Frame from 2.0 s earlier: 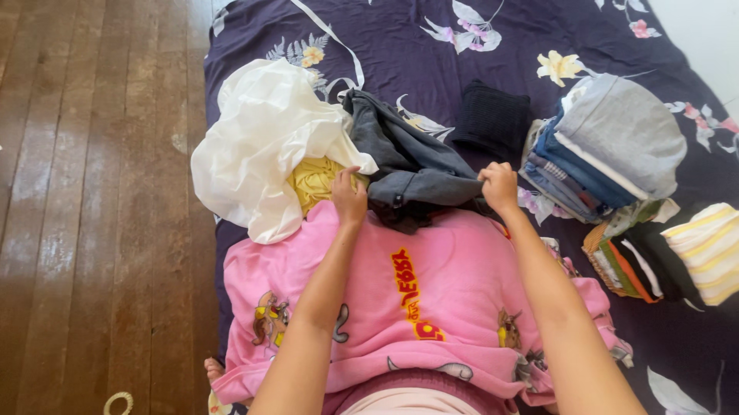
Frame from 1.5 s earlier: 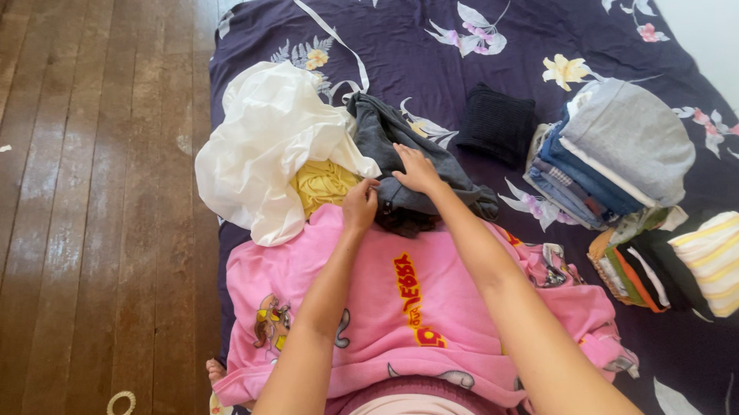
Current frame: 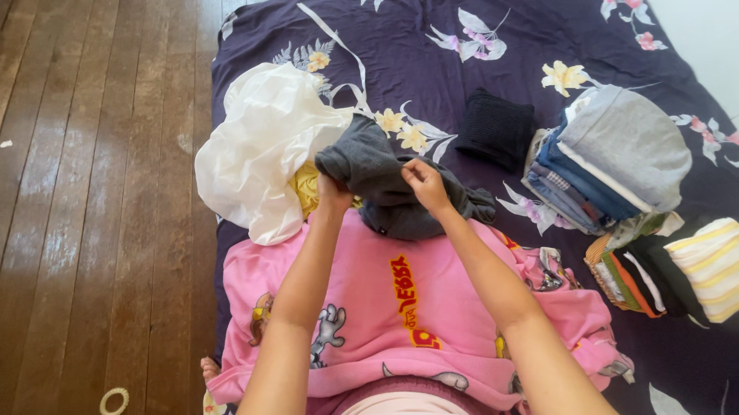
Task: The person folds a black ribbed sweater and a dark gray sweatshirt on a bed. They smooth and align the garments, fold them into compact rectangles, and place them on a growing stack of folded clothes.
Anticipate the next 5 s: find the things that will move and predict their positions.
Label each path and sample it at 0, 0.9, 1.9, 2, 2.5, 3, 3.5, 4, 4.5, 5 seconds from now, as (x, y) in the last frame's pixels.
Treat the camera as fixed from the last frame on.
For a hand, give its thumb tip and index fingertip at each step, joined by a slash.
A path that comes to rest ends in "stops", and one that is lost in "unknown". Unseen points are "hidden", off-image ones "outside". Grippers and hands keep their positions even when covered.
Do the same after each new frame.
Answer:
dark gray sweatshirt: (393, 179) (408, 174) (408, 174) (408, 174) (406, 183) (408, 186) (408, 199) (412, 202) (409, 196) (417, 194)
white garment with straps: (268, 146) (257, 146) (281, 161) (282, 160) (292, 169) stops
left hand: (327, 158)/(342, 150) (307, 216)/(299, 209) (319, 218)/(320, 221) (320, 223)/(320, 227) (382, 211)/(378, 189) (394, 191)/(391, 189) (391, 168)/(406, 167) (405, 230)/(411, 201) (401, 187)/(398, 189) (412, 217)/(404, 167)
right hand: (405, 170)/(406, 174) (325, 181)/(315, 176) (363, 202)/(356, 200) (366, 197)/(360, 195) (416, 188)/(419, 182) (446, 188)/(450, 168) (420, 231)/(431, 193) (437, 204)/(433, 201) (429, 227)/(440, 211) (460, 204)/(460, 192)

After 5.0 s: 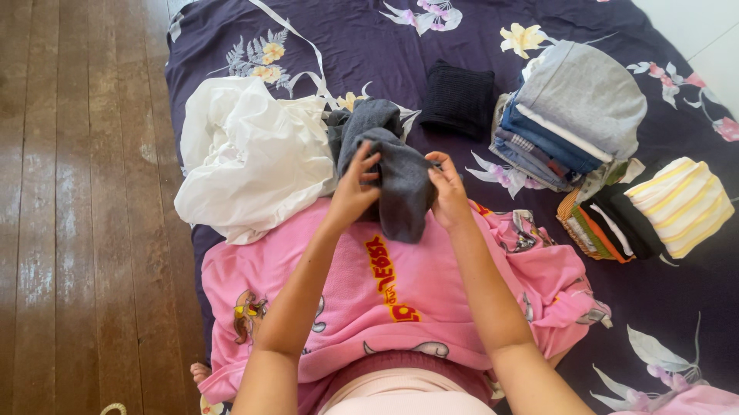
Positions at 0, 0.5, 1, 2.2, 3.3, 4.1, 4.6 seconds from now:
left hand: (381, 191)/(367, 140) (385, 174)/(378, 169) (393, 161)/(386, 168) (365, 161)/(376, 160) (391, 192)/(377, 165) (354, 181)/(367, 180) (386, 179)/(381, 179)
right hand: (429, 171)/(427, 159) (431, 174)/(418, 150) (434, 169)/(418, 175) (443, 174)/(441, 165) (396, 183)/(398, 183) (443, 168)/(437, 172) (405, 191)/(403, 179)

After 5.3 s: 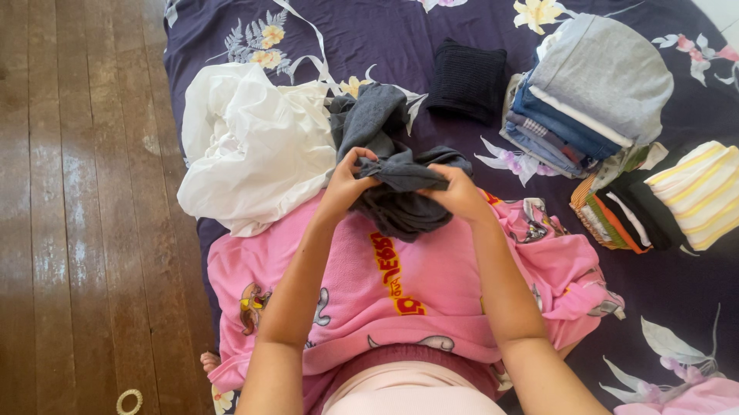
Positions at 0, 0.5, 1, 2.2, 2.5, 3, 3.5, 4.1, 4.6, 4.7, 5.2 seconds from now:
dark gray sweatshirt: (395, 165) (395, 165) (397, 174) (397, 178) (404, 176) (403, 107) (399, 164) (404, 164) (404, 162) (405, 164) (408, 176)
left hand: (383, 179)/(377, 157) (377, 173)/(375, 167) (400, 196)/(395, 181) (401, 197)/(397, 181) (403, 166)/(407, 161) (373, 101)/(368, 84) (398, 200)/(397, 189) (414, 200)/(407, 191) (406, 185)/(409, 177) (407, 188)/(410, 178) (406, 179)/(395, 162)
right hand: (417, 193)/(415, 179) (418, 201)/(417, 184) (433, 184)/(433, 171) (422, 191)/(415, 176) (421, 195)/(418, 170) (416, 69)/(417, 58) (431, 201)/(425, 190) (435, 196)/(433, 187) (421, 197)/(418, 185) (424, 192)/(421, 183) (438, 211)/(433, 210)

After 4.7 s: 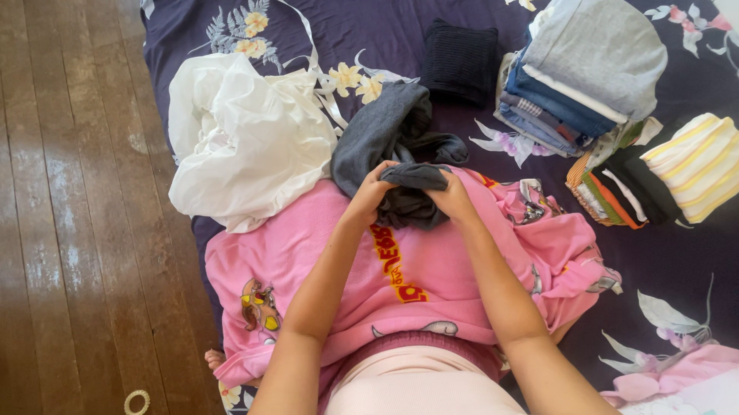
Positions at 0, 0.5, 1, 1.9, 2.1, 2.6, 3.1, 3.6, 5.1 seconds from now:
left hand: (402, 180)/(404, 169) (400, 171)/(388, 153) (375, 172)/(337, 138) (438, 208)/(429, 161) (419, 184)/(418, 153) (417, 190)/(420, 162) (412, 192)/(415, 169) (425, 199)/(425, 161) (406, 191)/(407, 164)
right hand: (419, 183)/(415, 174) (435, 203)/(429, 201) (476, 188)/(474, 193) (446, 188)/(446, 179) (432, 194)/(431, 180) (438, 188)/(433, 172) (438, 192)/(435, 174) (441, 186)/(435, 169) (433, 189)/(423, 176)

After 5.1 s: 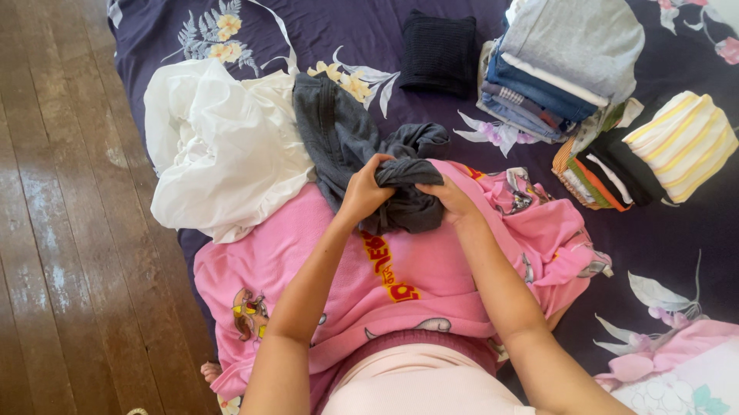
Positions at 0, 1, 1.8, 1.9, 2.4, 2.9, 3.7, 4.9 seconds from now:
left hand: (391, 189)/(391, 162) (394, 181)/(394, 163) (390, 195)/(399, 184) (392, 198)/(402, 185) (385, 190)/(401, 184) (391, 181)/(402, 178) (322, 159)/(327, 154) (337, 164)/(340, 151)
right hand: (419, 185)/(409, 173) (409, 193)/(403, 177) (411, 181)/(405, 171) (410, 178)/(403, 168) (403, 179)/(404, 157) (417, 183)/(411, 181) (578, 138)/(572, 134) (419, 147)/(416, 152)

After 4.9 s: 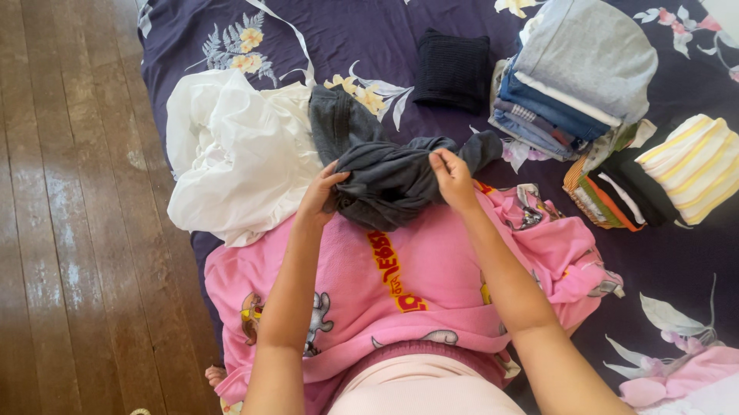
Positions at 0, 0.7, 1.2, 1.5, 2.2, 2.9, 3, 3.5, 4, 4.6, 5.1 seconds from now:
dark gray sweatshirt: (383, 168) (414, 161) (403, 170) (409, 172) (403, 171) (402, 172) (403, 175) (404, 174) (406, 179) (407, 177) (412, 151)
left hand: (347, 170)/(351, 158) (396, 185)/(392, 176) (347, 160)/(362, 153) (398, 172)/(409, 154) (364, 172)/(375, 163) (376, 179)/(385, 168) (370, 178)/(383, 169) (389, 185)/(389, 172) (401, 194)/(402, 177) (422, 232)/(414, 225) (421, 225)/(424, 208)
right hand: (427, 157)/(424, 161) (495, 156)/(489, 167) (519, 160)/(524, 159) (427, 202)/(430, 180) (433, 170)/(435, 178) (402, 185)/(401, 168) (397, 188)/(397, 173) (425, 166)/(417, 170) (427, 153)/(420, 164) (367, 192)/(363, 171) (443, 127)/(445, 117)

